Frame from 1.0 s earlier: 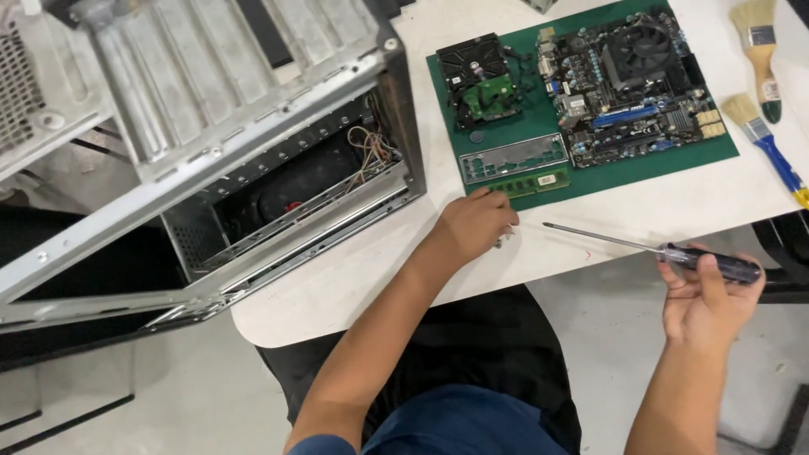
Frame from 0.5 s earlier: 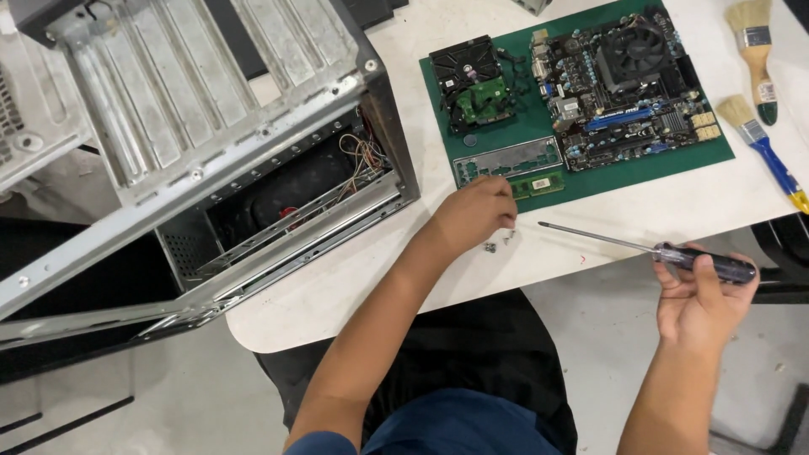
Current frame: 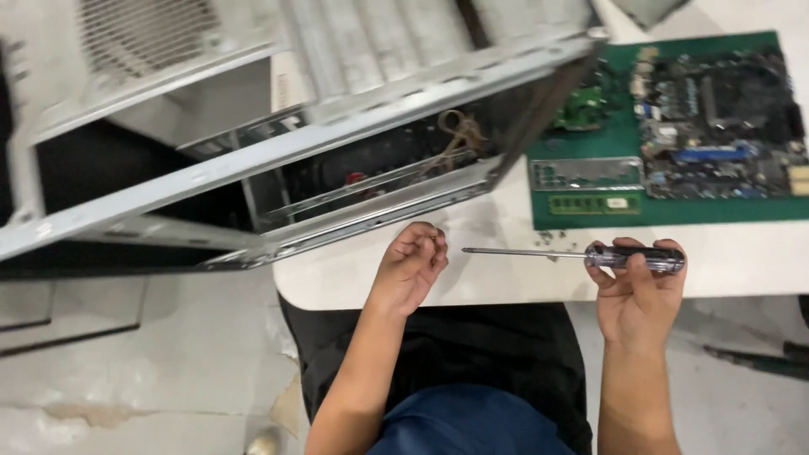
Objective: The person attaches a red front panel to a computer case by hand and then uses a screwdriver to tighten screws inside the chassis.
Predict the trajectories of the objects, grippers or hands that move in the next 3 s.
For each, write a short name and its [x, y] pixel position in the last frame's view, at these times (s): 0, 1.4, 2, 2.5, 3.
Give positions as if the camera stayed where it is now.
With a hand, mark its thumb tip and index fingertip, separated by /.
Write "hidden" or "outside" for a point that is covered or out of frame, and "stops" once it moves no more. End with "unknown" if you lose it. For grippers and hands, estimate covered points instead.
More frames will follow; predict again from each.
screwdriver with dark translucent handle: [592, 255] [460, 229] [456, 230] stops
small silver screw: [439, 231] [350, 254] [348, 250] stops
left hand: [429, 246]/[434, 238] [349, 258]/[350, 250] [347, 252]/[340, 236] [352, 253]/[340, 237] [342, 250]/[337, 234]
right hand: [635, 259]/[658, 248] [491, 217]/[518, 206] [489, 218]/[512, 209] [491, 220]/[513, 213] [490, 239]/[521, 216]

